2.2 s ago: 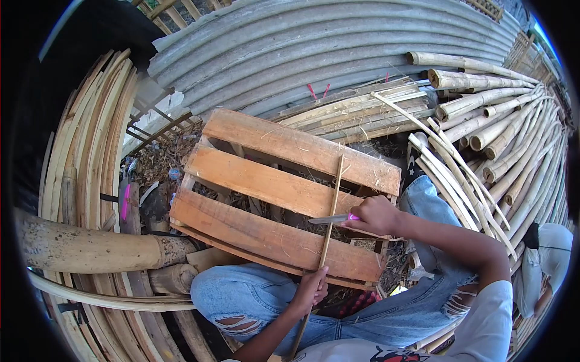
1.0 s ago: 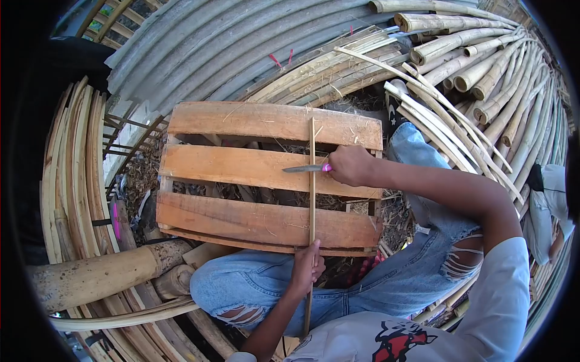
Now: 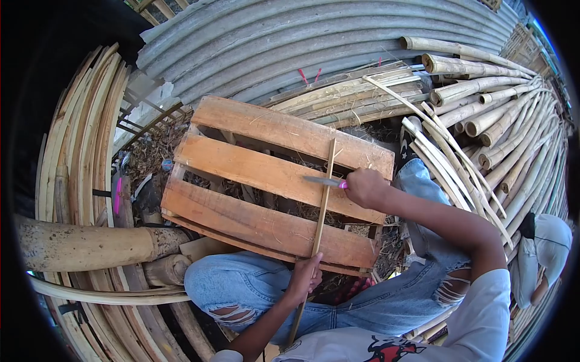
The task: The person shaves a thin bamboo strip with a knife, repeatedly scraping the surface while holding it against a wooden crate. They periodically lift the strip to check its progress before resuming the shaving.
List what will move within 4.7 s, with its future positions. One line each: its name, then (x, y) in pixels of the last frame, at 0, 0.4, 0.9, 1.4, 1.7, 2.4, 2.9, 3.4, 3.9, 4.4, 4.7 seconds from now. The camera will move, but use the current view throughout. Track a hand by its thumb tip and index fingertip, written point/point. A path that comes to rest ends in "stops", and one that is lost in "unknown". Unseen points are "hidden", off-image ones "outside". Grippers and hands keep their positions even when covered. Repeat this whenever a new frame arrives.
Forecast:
thin bamboo strip: (317, 241) (317, 243) (317, 240) (317, 241) (317, 240) (318, 241) (318, 242) (320, 245) (329, 205) (366, 163) (389, 134)
knife with pink handle: (337, 184) (349, 154) (343, 164) (360, 151) (339, 192) (341, 172) (345, 149) (354, 136) (425, 173) (388, 206) (425, 106)
left hand: (319, 253)/(314, 274) (319, 254)/(313, 275) (316, 253)/(312, 275) (313, 257)/(311, 279) (315, 256)/(312, 277) (317, 256)/(312, 277) (318, 256)/(314, 277) (318, 254)/(314, 277) (388, 62)/(362, 113) (459, 10)/outside (505, 111)/(421, 58)
right hand: (348, 186)/(358, 187) (356, 161)/(365, 165) (347, 190)/(356, 190) (368, 159)/(375, 161) (350, 188)/(361, 189) (352, 178)/(361, 178) (354, 155)/(362, 159) (364, 142)/(370, 146) (412, 179)/(380, 179) (366, 212)/(327, 196) (411, 89)/(381, 78)

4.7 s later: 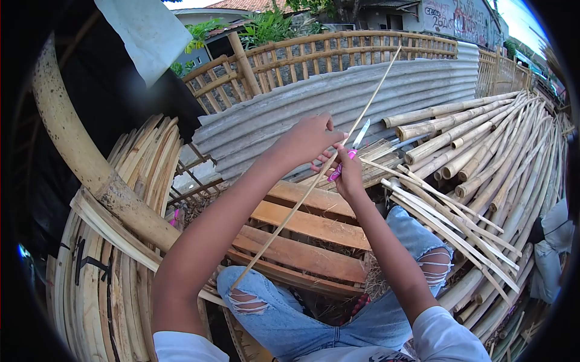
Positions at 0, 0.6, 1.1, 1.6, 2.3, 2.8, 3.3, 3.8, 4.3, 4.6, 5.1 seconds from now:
thin bamboo strip: (327, 163) (348, 159) (315, 144) (268, 127) (272, 122) (232, 120) (277, 170) (300, 193) (292, 199) (293, 195) (307, 182)
knife with pink handle: (352, 152) (370, 166) (392, 199) (379, 187) (315, 232) (351, 169) (337, 150) (327, 141) (301, 159) (318, 144) (329, 133)
left hand: (346, 133)/(325, 131) (338, 153)/(343, 154) (280, 132)/(286, 136) (244, 109)/(252, 110) (269, 81)/(272, 75) (232, 66)/(242, 60) (271, 174)/(282, 169) (291, 213)/(298, 205) (284, 198)/(301, 202) (282, 207)/(298, 213) (300, 192)/(314, 199)
right hand: (340, 146)/(330, 145) (367, 154)/(362, 151) (382, 205)/(383, 192) (379, 192)/(380, 186) (303, 237)/(303, 235) (340, 175)/(346, 188) (324, 158)/(334, 172) (309, 150)/(317, 154) (291, 172)/(301, 174) (303, 154)/(311, 159) (311, 147)/(321, 151)

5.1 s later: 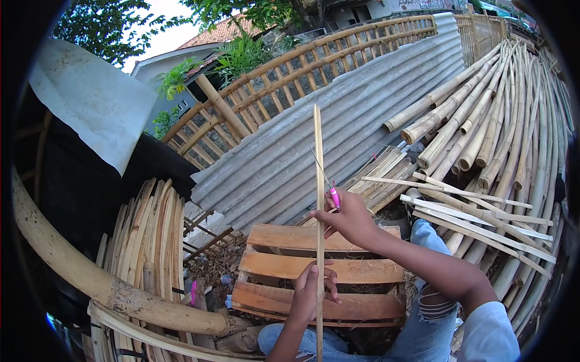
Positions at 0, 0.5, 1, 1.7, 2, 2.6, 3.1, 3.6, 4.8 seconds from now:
thin bamboo strip: (320, 252) (308, 269) (312, 257) (318, 258) (320, 262) (313, 264) (315, 265) (306, 261) (309, 277)
knife with pink handle: (332, 188) (312, 216) (322, 211) (326, 185) (328, 196) (316, 215) (309, 185) (307, 205) (341, 122)
left hand: (314, 265)/(332, 263) (297, 252)/(317, 259) (310, 250)/(321, 260) (316, 248)/(326, 260) (320, 253)/(328, 264) (313, 257)/(317, 266) (317, 260)/(321, 271) (303, 250)/(311, 262) (307, 275)/(316, 289)
right hand: (314, 212)/(328, 211) (302, 233)/(322, 234) (317, 219)/(340, 215) (322, 203)/(345, 197) (324, 203)/(348, 197) (311, 223)/(337, 215) (308, 192)/(331, 186) (301, 213)/(322, 201) (336, 122)/(360, 131)

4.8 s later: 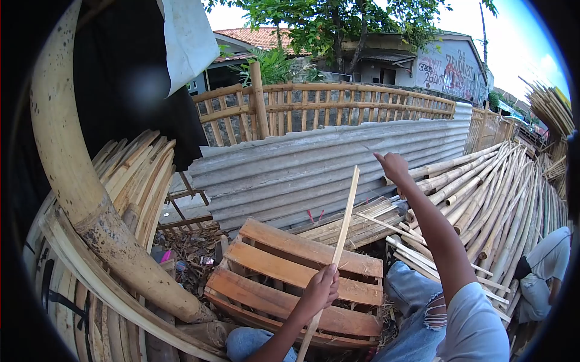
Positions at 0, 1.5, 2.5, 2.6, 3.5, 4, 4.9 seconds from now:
thin bamboo strip: (333, 268) (331, 230) (345, 212) (349, 214) (330, 231) (336, 231) (340, 234)
knife with pink handle: (377, 155) (368, 213) (371, 220) (372, 217) (338, 225) (347, 198) (356, 179)
left hand: (333, 265)/(337, 281) (349, 161)/(352, 179) (340, 165)/(341, 173) (345, 214)/(349, 215) (338, 242)/(340, 249) (343, 244)/(340, 253) (347, 246)/(346, 255)
right hand: (375, 153)/(387, 167) (357, 220)/(350, 226) (347, 244)/(365, 240) (349, 241)/(368, 237) (337, 222)/(351, 216) (345, 206)/(363, 205) (351, 184)/(367, 191)

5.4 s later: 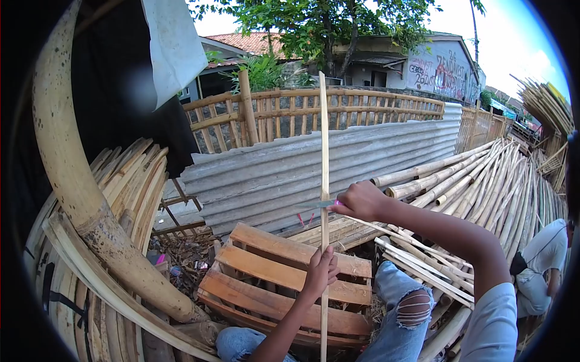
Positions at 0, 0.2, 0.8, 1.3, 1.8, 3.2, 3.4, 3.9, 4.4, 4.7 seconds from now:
thin bamboo strip: (325, 228) (334, 225) (342, 228) (318, 196) (324, 231) (313, 204) (326, 210) (326, 215) (322, 222) (323, 224)
knife with pink handle: (333, 204) (344, 148) (369, 112) (376, 152) (378, 136) (335, 181) (343, 194) (336, 209) (405, 117) (351, 214)
left hand: (330, 246)/(332, 258) (337, 247)/(339, 261) (343, 247)/(345, 260) (316, 206)/(322, 222) (319, 266)/(325, 281) (296, 218)/(308, 239) (320, 213)/(324, 236) (324, 222)/(328, 236) (321, 228)/(319, 241) (321, 226)/(324, 238)
right hand: (330, 209)/(352, 207) (341, 152)/(362, 162) (358, 120)/(373, 130) (367, 150)/(374, 171) (360, 151)/(370, 155) (328, 190)/(326, 198) (343, 202)/(350, 206) (333, 220)/(350, 215) (402, 117)/(409, 137) (349, 221)/(362, 221)

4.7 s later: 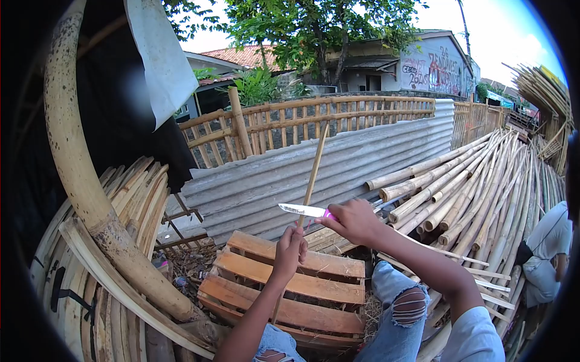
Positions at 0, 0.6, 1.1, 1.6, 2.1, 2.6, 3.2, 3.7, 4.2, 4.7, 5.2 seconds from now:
thin bamboo strip: (300, 224) (304, 224) (309, 230) (299, 222) (285, 233) (290, 234) (305, 240) (301, 234) (300, 238) stops
knife with pink handle: (323, 214) (333, 163) (314, 223) (305, 207) (351, 140) (316, 161) (324, 186) (330, 208) (312, 208) (316, 196) (315, 220)
left hand: (297, 226)/(302, 237) (300, 232)/(300, 247) (304, 233)/(306, 248) (293, 222)/(299, 238) (280, 234)/(284, 250) (289, 236)/(290, 250) (301, 244)/(304, 259) (289, 243)/(297, 263) (294, 246)/(299, 261) (294, 246)/(299, 261) (292, 247)/(297, 265)
right hand: (319, 220)/(336, 220) (327, 167)/(345, 176) (310, 231)/(329, 225) (302, 216)/(323, 207) (352, 143)/(364, 161) (308, 167)/(326, 181) (324, 186)/(341, 201) (323, 215)/(342, 217) (308, 215)/(329, 215) (311, 204)/(332, 200) (311, 228)/(332, 224)

